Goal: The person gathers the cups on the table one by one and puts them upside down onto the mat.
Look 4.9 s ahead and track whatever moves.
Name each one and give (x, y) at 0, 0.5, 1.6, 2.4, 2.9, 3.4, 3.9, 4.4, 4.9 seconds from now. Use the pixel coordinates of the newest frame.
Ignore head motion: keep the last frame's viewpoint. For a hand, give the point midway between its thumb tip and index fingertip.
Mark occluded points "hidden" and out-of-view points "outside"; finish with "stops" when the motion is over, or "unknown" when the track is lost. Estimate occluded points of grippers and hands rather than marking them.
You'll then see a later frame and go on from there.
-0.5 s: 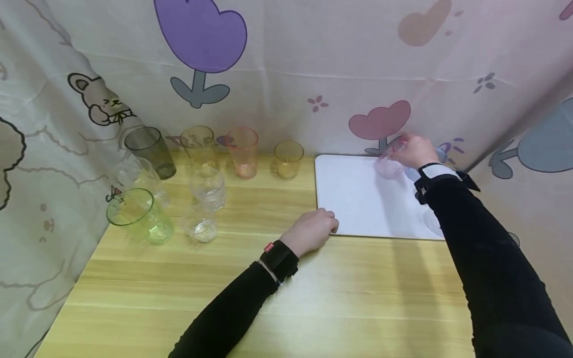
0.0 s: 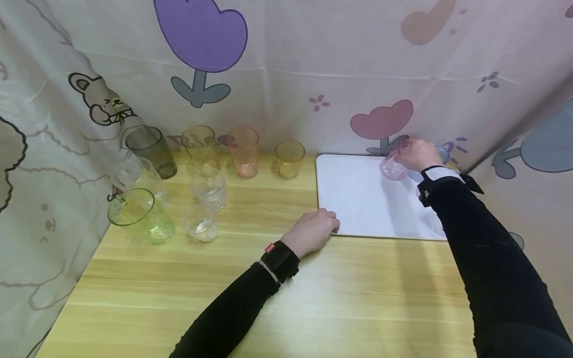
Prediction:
pink glass cup: (395, 165) (394, 166) (408, 165) stops
left hand: (336, 234) (336, 234) (331, 224) (300, 182) (288, 162) (292, 155) (291, 155) (293, 155) (289, 159)
right hand: (407, 149) (406, 151) (380, 159) (334, 223) (331, 232) (331, 233) (331, 233) (331, 234) (334, 227)

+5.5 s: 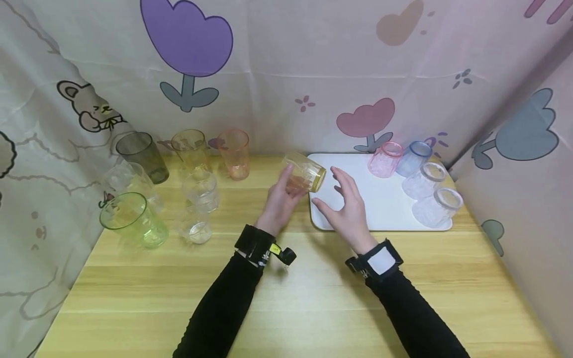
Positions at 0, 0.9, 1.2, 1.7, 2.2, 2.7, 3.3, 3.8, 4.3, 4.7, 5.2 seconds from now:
short amber glass cup: (304, 172) (316, 179) (326, 172) (352, 163) (376, 164) (383, 172) (390, 182) (390, 182) (396, 182) stops
left hand: (299, 167) (312, 176) (322, 188) (330, 213) (331, 234) (331, 231) (330, 230) (330, 230) (330, 230) (329, 223) (304, 214)
right hand: (328, 184) (327, 186) (341, 176) (366, 162) (383, 157) (388, 159) (398, 169) (401, 169) (398, 155) (376, 162) (338, 204)

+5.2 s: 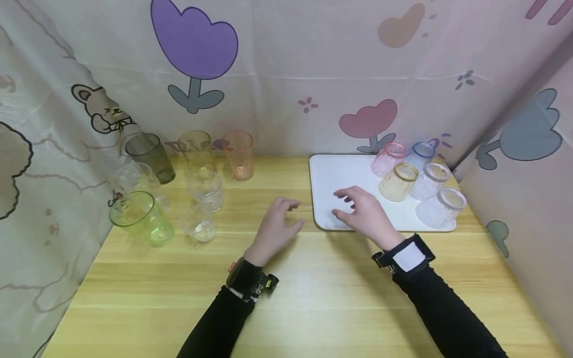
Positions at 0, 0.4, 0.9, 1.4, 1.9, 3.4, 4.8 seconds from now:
clear glass cup: (200, 224) (200, 224) (200, 224) (200, 224) (197, 220) (222, 210) (280, 214)
left hand: (307, 214) (270, 204) (212, 207) (195, 219) (198, 225) (221, 211) (274, 211)
right hand: (340, 203) (330, 228) (330, 230) (329, 229) (329, 229) (310, 215) (289, 220)

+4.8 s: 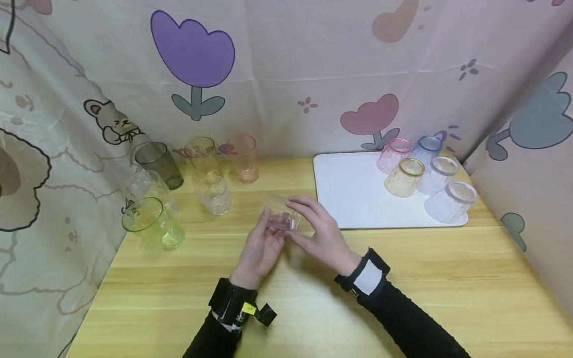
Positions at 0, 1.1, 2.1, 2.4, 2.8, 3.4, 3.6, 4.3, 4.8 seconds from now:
clear glass cup: (281, 214) (344, 176) (404, 184) (410, 194) (412, 202) stops
left hand: (276, 212) (318, 215) (338, 227) (334, 228) (333, 228) (333, 228) (334, 228) (326, 216) (288, 192)
right hand: (291, 220) (355, 174) (413, 176) (418, 183) (421, 191) (422, 195) (423, 195) (405, 181) (354, 195)

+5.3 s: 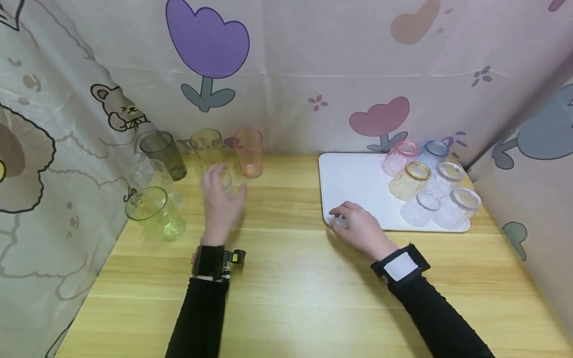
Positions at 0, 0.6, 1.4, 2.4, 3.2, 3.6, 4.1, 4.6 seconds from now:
clear faceted glass cup: (218, 185) (216, 186) (216, 184) (249, 186) (299, 196) (304, 200) (310, 199) (324, 184)
left hand: (237, 174) (213, 183) (217, 188) (240, 184) (291, 186) (297, 189) (302, 191) (315, 196)
right hand: (336, 220) (337, 227) (337, 228) (333, 201) (316, 202) (314, 207) (319, 206) (333, 186)

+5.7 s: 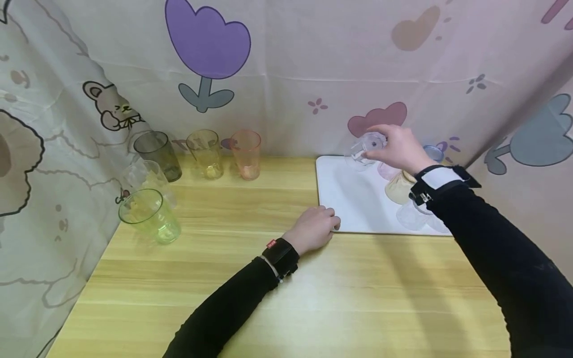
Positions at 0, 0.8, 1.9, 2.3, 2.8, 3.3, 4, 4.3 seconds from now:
clear faceted glass cup: (367, 149) (367, 160) stops
left hand: (340, 233) (338, 232) (337, 231) (337, 232) (338, 230) (328, 223) (268, 176) (249, 164)
right hand: (371, 141) (374, 146) (374, 147) (378, 138) (367, 162) (352, 201) (337, 231) (338, 232)

